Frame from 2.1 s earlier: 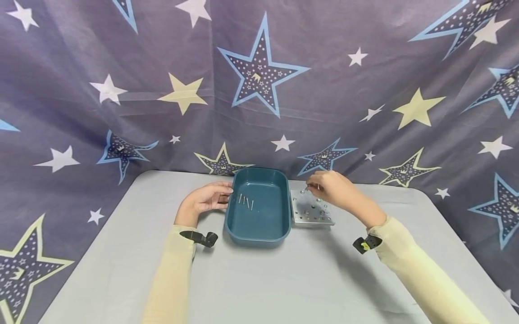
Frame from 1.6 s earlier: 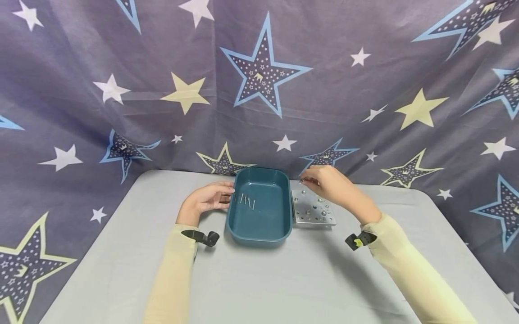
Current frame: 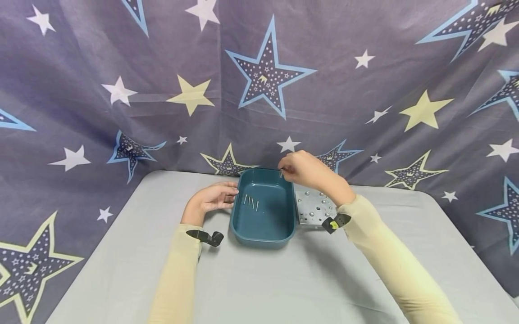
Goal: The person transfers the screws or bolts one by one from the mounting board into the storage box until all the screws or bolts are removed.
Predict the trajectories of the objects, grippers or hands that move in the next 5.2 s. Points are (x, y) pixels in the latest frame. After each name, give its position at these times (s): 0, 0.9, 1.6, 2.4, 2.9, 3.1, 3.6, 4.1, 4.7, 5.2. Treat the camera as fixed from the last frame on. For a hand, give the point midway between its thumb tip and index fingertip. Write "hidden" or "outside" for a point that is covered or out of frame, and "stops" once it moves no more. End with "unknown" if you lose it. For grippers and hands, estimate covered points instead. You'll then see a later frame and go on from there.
silver screw: (281, 175) (271, 184) (265, 195) (264, 203) (263, 204) (263, 206) stops
right hand: (277, 173) (268, 178) (261, 190) (257, 197) stops

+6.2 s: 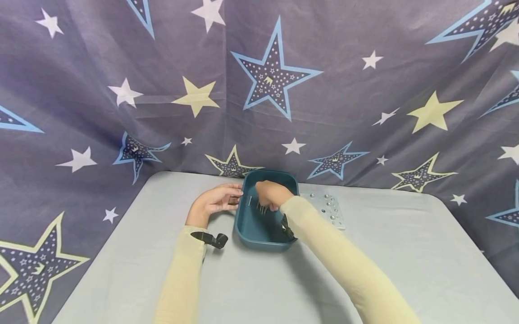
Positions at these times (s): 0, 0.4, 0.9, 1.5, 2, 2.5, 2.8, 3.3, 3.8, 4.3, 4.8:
right hand: (258, 199) (259, 200) (260, 198) (288, 186) (313, 189) (323, 197) (327, 205) (330, 207) (332, 209) stops

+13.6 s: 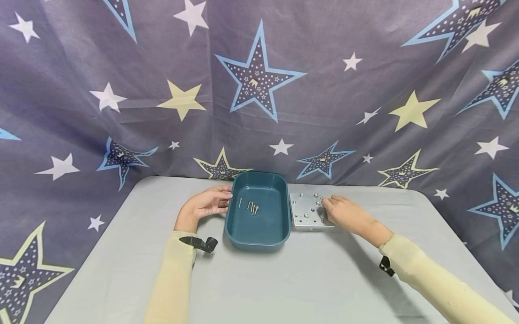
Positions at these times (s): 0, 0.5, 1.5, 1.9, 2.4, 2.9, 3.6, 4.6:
silver screw: hidden hidden (319, 205) (319, 204) (318, 204) (318, 202) (309, 190) (290, 183)
right hand: (319, 208) (321, 208) (319, 209) (320, 209) (321, 208) (323, 204) (311, 194) (291, 180)

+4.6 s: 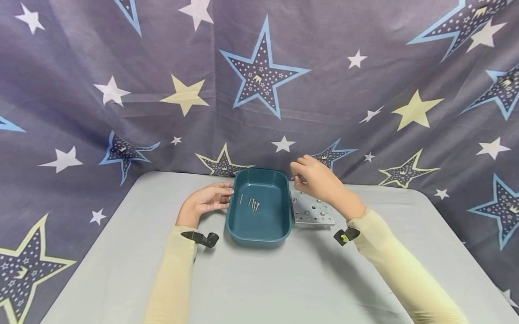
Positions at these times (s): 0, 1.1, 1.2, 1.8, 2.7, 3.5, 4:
silver screw: (292, 180) (277, 191) (274, 192) (266, 199) (262, 206) stops
right hand: (293, 177) (272, 184) (269, 185) (263, 190) (257, 198) stops

